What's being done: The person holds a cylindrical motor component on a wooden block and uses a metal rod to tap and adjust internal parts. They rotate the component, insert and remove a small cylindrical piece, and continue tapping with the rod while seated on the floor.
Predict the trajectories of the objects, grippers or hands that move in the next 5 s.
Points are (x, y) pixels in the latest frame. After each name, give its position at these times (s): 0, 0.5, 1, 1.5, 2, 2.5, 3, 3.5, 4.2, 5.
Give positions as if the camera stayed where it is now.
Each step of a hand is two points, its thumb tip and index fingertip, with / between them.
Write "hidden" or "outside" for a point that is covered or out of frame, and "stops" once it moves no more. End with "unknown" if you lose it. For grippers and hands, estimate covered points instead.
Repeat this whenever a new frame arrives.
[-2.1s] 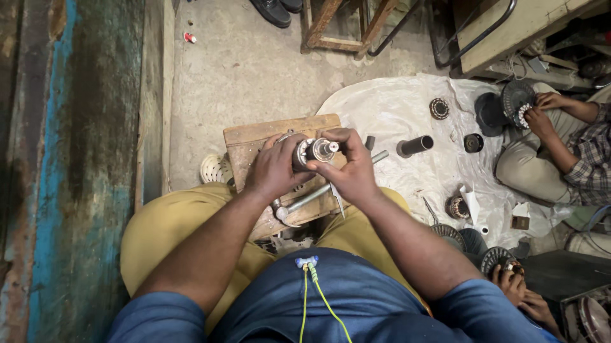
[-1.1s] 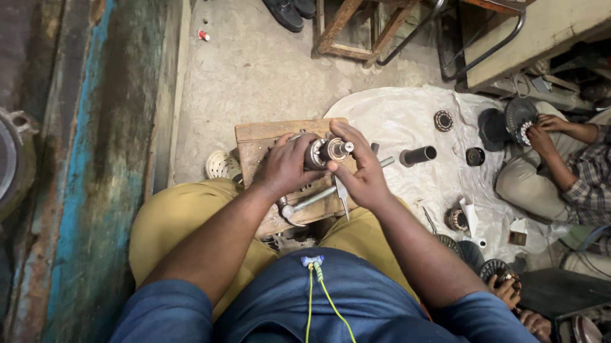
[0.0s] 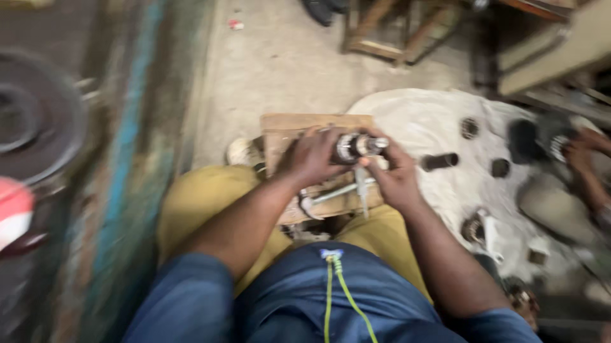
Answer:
cylindrical motor rotor with shaft: (351, 148) (361, 140) (365, 130) (365, 129) (361, 134) (349, 141) stops
left hand: (353, 169)/(342, 132) (370, 162)/(360, 117) (375, 156)/(361, 113) (375, 156)/(363, 109) (363, 157)/(355, 113) (352, 165)/(341, 123) stops
right hand: (360, 161)/(366, 132) (368, 142)/(386, 120) (376, 129)/(378, 104) (379, 125)/(381, 106) (371, 137)/(372, 115) (352, 143)/(363, 117) (350, 140)/(372, 122) (347, 147)/(363, 115) (360, 152)/(364, 120) (350, 150)/(363, 117)

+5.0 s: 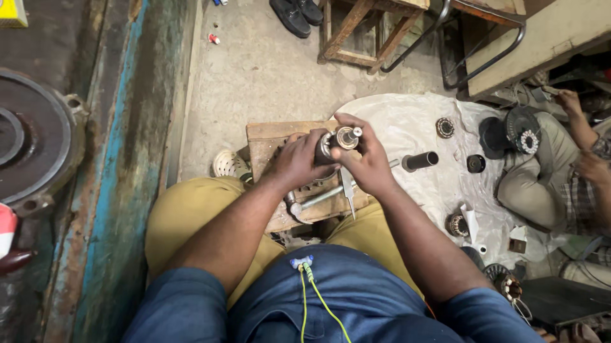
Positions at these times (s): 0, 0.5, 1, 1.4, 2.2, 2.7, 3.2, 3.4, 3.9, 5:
cylindrical motor rotor with shaft: (331, 146) (332, 147) (332, 146) (334, 147) (334, 145) (330, 144) (326, 147) (329, 150) (345, 158) (333, 163)
rusty flanged motor end cover: hidden hidden hidden hidden hidden hidden hidden (313, 148) (322, 159) (306, 141)
left hand: (336, 170)/(326, 131) (339, 170)/(326, 131) (336, 170)/(326, 130) (340, 169)/(327, 131) (339, 169)/(328, 132) (336, 167)/(322, 133) (333, 171)/(319, 120) (326, 173)/(315, 121) (326, 146)/(326, 134) (311, 147)/(302, 126)
right hand: (335, 154)/(344, 122) (339, 153)/(346, 125) (329, 145)/(350, 124) (337, 152)/(350, 125) (356, 142)/(351, 118) (352, 133)/(345, 119) (345, 133)/(338, 123) (352, 143)/(348, 133) (375, 159)/(376, 149) (371, 176)/(364, 167)

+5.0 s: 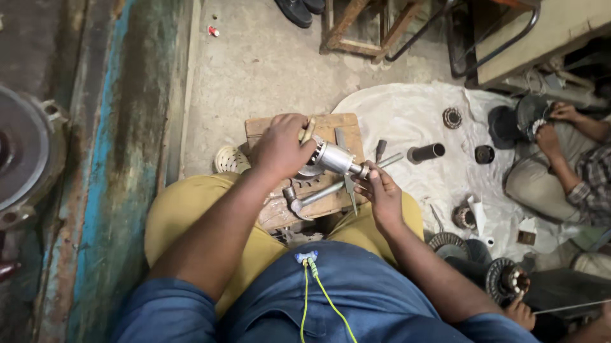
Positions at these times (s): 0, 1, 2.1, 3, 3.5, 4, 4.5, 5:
cylindrical motor rotor with shaft: (334, 158) (330, 160) (330, 154) (329, 158) (330, 168) (346, 151) (340, 149) (335, 146)
rusty flanged motor end cover: (306, 136) (307, 131) (304, 127) (308, 129) (311, 138) (343, 148) (336, 148) (331, 146)
left hand: (311, 142)/(302, 121) (311, 139)/(307, 122) (311, 134)/(307, 119) (317, 137)/(312, 120) (281, 85)/(301, 95) (341, 174)/(336, 116) (333, 178)/(330, 119) (329, 172)/(327, 117)
right hand: (374, 171)/(367, 161) (337, 183)/(347, 154) (343, 161)/(343, 150) (324, 180)/(337, 141) (320, 182)/(333, 153) (317, 173)/(315, 151) (311, 177)/(306, 158) (342, 172)/(357, 140)

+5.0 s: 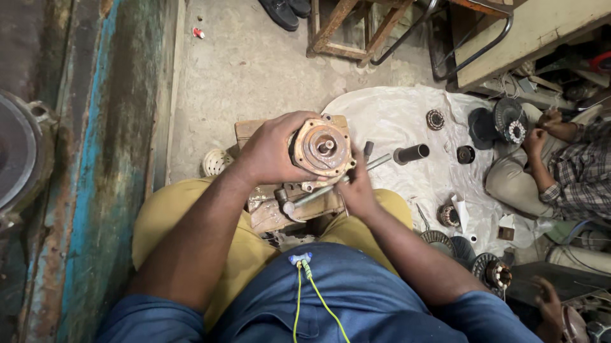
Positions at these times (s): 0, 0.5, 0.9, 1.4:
right hand: (333, 174)/(347, 141) (336, 155)/(329, 137) (335, 156)/(329, 142) (336, 156)/(334, 145)

